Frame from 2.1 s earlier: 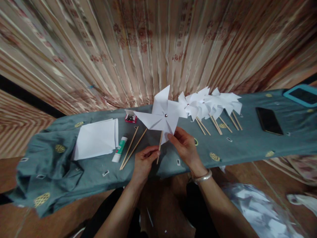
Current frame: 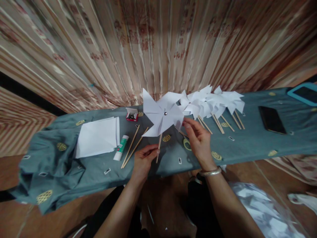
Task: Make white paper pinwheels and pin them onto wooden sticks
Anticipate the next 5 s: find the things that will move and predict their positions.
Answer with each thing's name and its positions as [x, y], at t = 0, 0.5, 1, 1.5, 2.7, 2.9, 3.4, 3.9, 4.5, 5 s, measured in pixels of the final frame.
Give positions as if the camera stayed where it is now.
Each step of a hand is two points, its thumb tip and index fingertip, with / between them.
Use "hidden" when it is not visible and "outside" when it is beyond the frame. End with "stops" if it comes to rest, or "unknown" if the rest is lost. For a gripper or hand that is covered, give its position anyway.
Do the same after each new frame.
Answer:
white paper pinwheel on a wooden stick: [165, 114] [163, 113] [165, 113] [167, 114] [162, 113] [161, 113] [158, 112] [159, 112] [161, 113] [165, 112]
right hand: [185, 125]/[182, 120] [176, 130]/[177, 128] [168, 133]/[169, 132] [164, 135]/[165, 138] [179, 128]/[177, 124] [177, 129]/[175, 126] [171, 133]/[168, 130] [166, 136]/[164, 134] [164, 138]/[161, 136] [160, 141]/[159, 142]

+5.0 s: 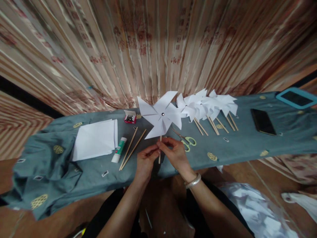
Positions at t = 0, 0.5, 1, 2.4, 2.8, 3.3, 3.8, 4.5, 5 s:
white paper pinwheel on a wooden stick: [163, 114] [179, 99] [185, 102] [182, 108] stops
green-handled scissors: [184, 139] [184, 139] [184, 139] [184, 139] [184, 139] [184, 139] [190, 140] [199, 140] [198, 141]
left hand: [162, 150]/[160, 146] [163, 152]/[162, 147] [162, 155]/[161, 150] [157, 166]/[159, 163] [149, 164]/[152, 162] [111, 150]/[112, 145] [110, 149]/[109, 143] [112, 146]/[113, 143] [108, 146]/[112, 144]
right hand: [158, 143]/[157, 144] [179, 125]/[179, 127] [190, 120]/[190, 122] [156, 144]/[154, 143] [155, 153]/[152, 149] [154, 154]/[152, 149] [177, 144]/[174, 139] [198, 143]/[196, 140] [197, 143]/[197, 140]

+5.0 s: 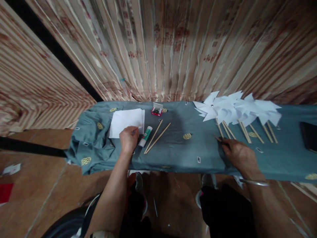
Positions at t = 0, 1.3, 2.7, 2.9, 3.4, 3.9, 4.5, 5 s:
square white paper sheet: [126, 122] [152, 107] [188, 145] [186, 144] [182, 143] stops
green-handled scissors: [224, 143] hidden [231, 149] stops
left hand: [137, 130]/[139, 129] [155, 127]/[155, 126] [182, 160]/[185, 148] [179, 159]/[183, 146] [184, 170]/[189, 157] [185, 173]/[187, 158] stops
right hand: [223, 144]/[222, 142] [216, 136]/[214, 126] [196, 144]/[192, 143] [191, 140]/[189, 138] [188, 138]/[185, 137] [188, 137]/[185, 136] [187, 137]/[186, 131] [182, 146]/[189, 132]

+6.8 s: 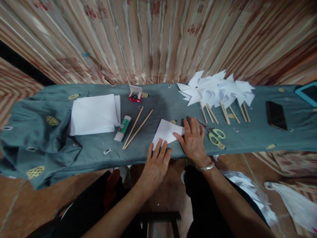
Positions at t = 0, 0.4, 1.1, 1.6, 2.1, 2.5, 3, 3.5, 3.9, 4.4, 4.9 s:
square white paper sheet: [166, 132] [168, 132] [167, 134] [167, 132] [171, 123] [155, 138] [170, 137] [171, 143] [168, 145] [163, 139] [161, 136]
left hand: [167, 162]/[170, 150] [167, 162]/[170, 149] [155, 167]/[163, 152] [151, 172]/[154, 156] [161, 151]/[156, 137] [171, 142]/[163, 132] [183, 152]/[177, 137] [168, 146]/[160, 136] [156, 146]/[143, 126] [153, 153]/[158, 148] [152, 148]/[155, 136]
right hand: [174, 134]/[184, 120] [195, 126]/[203, 115] [179, 136]/[174, 132] [179, 136]/[180, 124] [186, 129]/[185, 121] [170, 152]/[171, 136] [176, 147]/[177, 129] [191, 148]/[178, 135] [183, 155]/[174, 150] [180, 148]/[173, 145] [175, 134]/[174, 128]

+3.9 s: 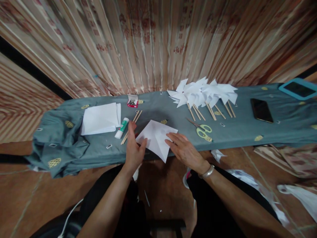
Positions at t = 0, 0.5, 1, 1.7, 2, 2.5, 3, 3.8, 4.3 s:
square white paper sheet: [157, 138] [154, 134] [153, 131] [153, 131] [153, 131] [153, 131] [153, 131] [153, 132] [155, 133]
left hand: [147, 139]/[136, 123] [146, 146]/[151, 142] [145, 141]/[147, 131] [157, 150]/[157, 136] [158, 150]/[157, 136] [159, 150]/[157, 136] [159, 150]/[157, 136] [159, 151]/[157, 136] [144, 156]/[142, 142]
right hand: [171, 147]/[164, 143] [168, 140]/[164, 139] [165, 131]/[164, 126] [165, 130]/[165, 125] [165, 129]/[165, 125] [165, 129]/[165, 125] [165, 129]/[164, 125] [160, 137]/[159, 129] [177, 134]/[175, 126]

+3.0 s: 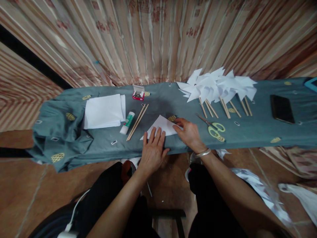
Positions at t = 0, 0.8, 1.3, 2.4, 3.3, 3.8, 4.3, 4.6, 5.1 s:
square white paper sheet: [161, 127] [161, 128] [163, 129] [160, 130] [185, 129] [212, 126] [182, 108] [162, 106] [139, 99]
green-handled scissors: [212, 126] [212, 126] [212, 126] [212, 126] [212, 126] [212, 126] [207, 128] [187, 134] [179, 128]
left hand: [167, 147]/[165, 132] [167, 148]/[165, 133] [151, 154]/[149, 138] [139, 154]/[138, 141] [171, 135]/[170, 134] [200, 134]/[191, 129] [172, 112]/[167, 111] [152, 110]/[149, 109] [130, 105]/[128, 104]
right hand: [174, 126]/[173, 121] [168, 134]/[168, 125] [187, 131]/[185, 123] [175, 131]/[174, 125] [200, 126]/[200, 123] [225, 119]/[220, 117] [212, 133]/[210, 126] [194, 137]/[192, 126] [178, 135]/[172, 126]

